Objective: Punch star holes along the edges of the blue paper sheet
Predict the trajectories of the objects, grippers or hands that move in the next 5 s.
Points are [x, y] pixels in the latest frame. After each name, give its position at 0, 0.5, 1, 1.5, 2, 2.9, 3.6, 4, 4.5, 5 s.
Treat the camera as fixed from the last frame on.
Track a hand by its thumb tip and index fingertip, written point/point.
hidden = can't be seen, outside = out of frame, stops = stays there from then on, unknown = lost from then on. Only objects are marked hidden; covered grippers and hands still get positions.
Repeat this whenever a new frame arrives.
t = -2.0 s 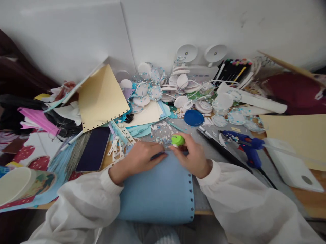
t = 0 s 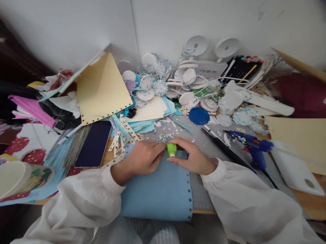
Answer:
green star hole punch: [172, 149] [172, 151] [172, 152] [172, 153] [171, 154] [175, 150] [173, 153] [171, 156] [175, 151] [174, 152]
blue paper sheet: [157, 186] [157, 186] [157, 187] [157, 186] [156, 186] [153, 185] [153, 186] [151, 186] stops
left hand: [162, 153]/[162, 155] [162, 153]/[162, 155] [162, 153]/[163, 153] [163, 155]/[164, 153] [175, 165]/[166, 153] [173, 169]/[164, 145] [175, 171]/[165, 149] [175, 169]/[164, 156] [173, 169]/[164, 148] [174, 169]/[165, 148]
right hand: [167, 159]/[167, 146] [166, 162]/[166, 148] [167, 162]/[167, 150] [166, 160]/[168, 152] [167, 159]/[169, 154] [169, 159]/[171, 148] [167, 160]/[169, 153] [169, 159]/[169, 157] [168, 160]/[170, 150] [168, 159]/[170, 151]

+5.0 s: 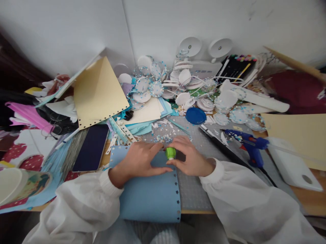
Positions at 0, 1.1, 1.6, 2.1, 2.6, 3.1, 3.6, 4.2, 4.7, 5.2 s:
green star hole punch: [171, 153] [169, 154] [182, 138] [184, 141] [186, 157] [185, 142] [170, 161] [168, 168] [165, 163] [163, 162]
teal tweezers: [179, 126] [179, 126] [179, 126] [179, 126] [179, 126] [179, 126] [179, 126] [178, 126] [183, 128] [179, 133]
left hand: [172, 170]/[162, 149] [172, 166]/[164, 150] [170, 165]/[167, 149] [168, 167]/[170, 164] [166, 166]/[165, 166] [167, 160]/[171, 151] [173, 175]/[172, 155] [175, 179]/[168, 161] [171, 177]/[170, 154] [169, 174]/[165, 156]
right hand: [166, 160]/[167, 152] [165, 160]/[165, 152] [179, 143]/[177, 135] [178, 145]/[175, 141] [171, 163]/[172, 166] [173, 143]/[173, 136] [165, 171]/[159, 147] [185, 129]/[181, 128] [184, 132]/[176, 130] [181, 133]/[178, 131]

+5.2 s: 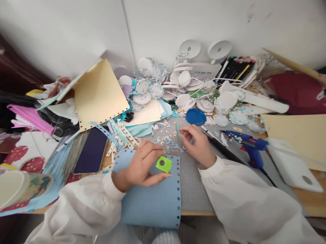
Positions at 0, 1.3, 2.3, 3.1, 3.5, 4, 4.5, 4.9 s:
green star hole punch: [164, 164] [158, 160] [161, 162] [165, 152] [166, 152] [166, 150] [162, 150] [156, 144]
teal tweezers: [179, 134] [189, 145] [188, 173] [187, 175] [190, 169] [188, 170] [187, 164] [188, 167]
left hand: [169, 175]/[166, 157] [161, 159]/[156, 161] [162, 158]/[156, 162] [168, 164]/[162, 147] [165, 163]/[166, 148] [168, 160]/[164, 147] [170, 163]/[160, 146] [165, 151]/[153, 143]
right hand: [181, 134]/[179, 132] [187, 147]/[178, 145] [180, 171]/[171, 166] [180, 172]/[173, 171] [184, 168]/[182, 162] [181, 166]/[175, 164] [181, 161]/[177, 160] [188, 165]/[179, 165]

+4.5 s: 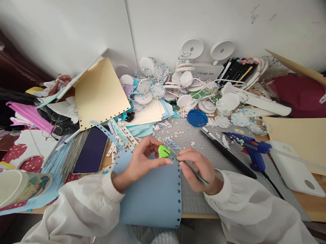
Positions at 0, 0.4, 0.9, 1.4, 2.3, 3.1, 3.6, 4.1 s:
green star hole punch: [164, 152] [158, 145] [164, 150] [163, 152] [168, 159] [165, 154] [149, 136] [163, 154]
teal tweezers: [190, 167] [191, 170] [193, 175] [192, 173] [189, 175] [191, 171] [202, 169] [200, 162]
left hand: [171, 165]/[161, 148] [166, 153]/[154, 144] [162, 154]/[166, 151] [158, 150]/[166, 155] [168, 174]/[171, 151] [167, 164]/[164, 149] [147, 134]/[156, 135] [162, 164]/[166, 147]
right hand: [183, 164]/[179, 162] [190, 168]/[181, 168] [187, 171]/[183, 173] [186, 169]/[184, 165] [180, 171]/[179, 170] [181, 167]/[180, 166] [191, 163]/[190, 164] [191, 158]/[190, 152]

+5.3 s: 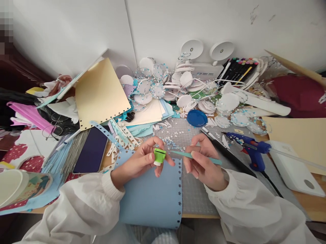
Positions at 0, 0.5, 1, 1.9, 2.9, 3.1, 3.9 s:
green star hole punch: [159, 156] [161, 161] [157, 157] [161, 163] [165, 158] [165, 157] [168, 159]
teal tweezers: [196, 157] [192, 161] [184, 159] [194, 171] [191, 173] stops
left hand: [152, 155]/[162, 151] [155, 164]/[164, 154] [150, 150]/[161, 152] [160, 181]/[156, 155] [170, 173]/[165, 152] [171, 172]/[164, 151] [172, 176]/[169, 151]
right hand: [193, 150]/[194, 148] [186, 155]/[185, 153] [192, 157]/[190, 158] [181, 170]/[181, 172] [181, 171]/[176, 172] [181, 171]/[177, 173] [182, 168]/[176, 171]

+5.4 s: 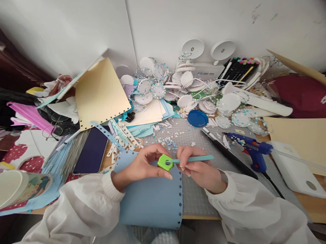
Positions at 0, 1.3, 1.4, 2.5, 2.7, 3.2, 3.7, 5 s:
green star hole punch: [165, 162] [163, 157] [163, 157] [164, 156] [166, 156] [169, 160] [162, 155] [185, 129]
teal tweezers: [193, 159] [198, 162] [199, 163] [194, 163] [193, 155] [197, 162] [205, 157] [186, 134]
left hand: [172, 181]/[168, 160] [167, 166]/[167, 157] [169, 169]/[166, 158] [172, 168]/[166, 154] [171, 167]/[171, 153] [172, 168]/[170, 166] [167, 160]/[162, 165] [162, 147]/[164, 167]
right hand: [185, 164]/[184, 167] [188, 165]/[186, 163] [188, 167]/[185, 165] [185, 162]/[177, 156] [188, 157]/[181, 152] [192, 165]/[190, 164] [199, 146]/[191, 145] [183, 131]/[185, 125]

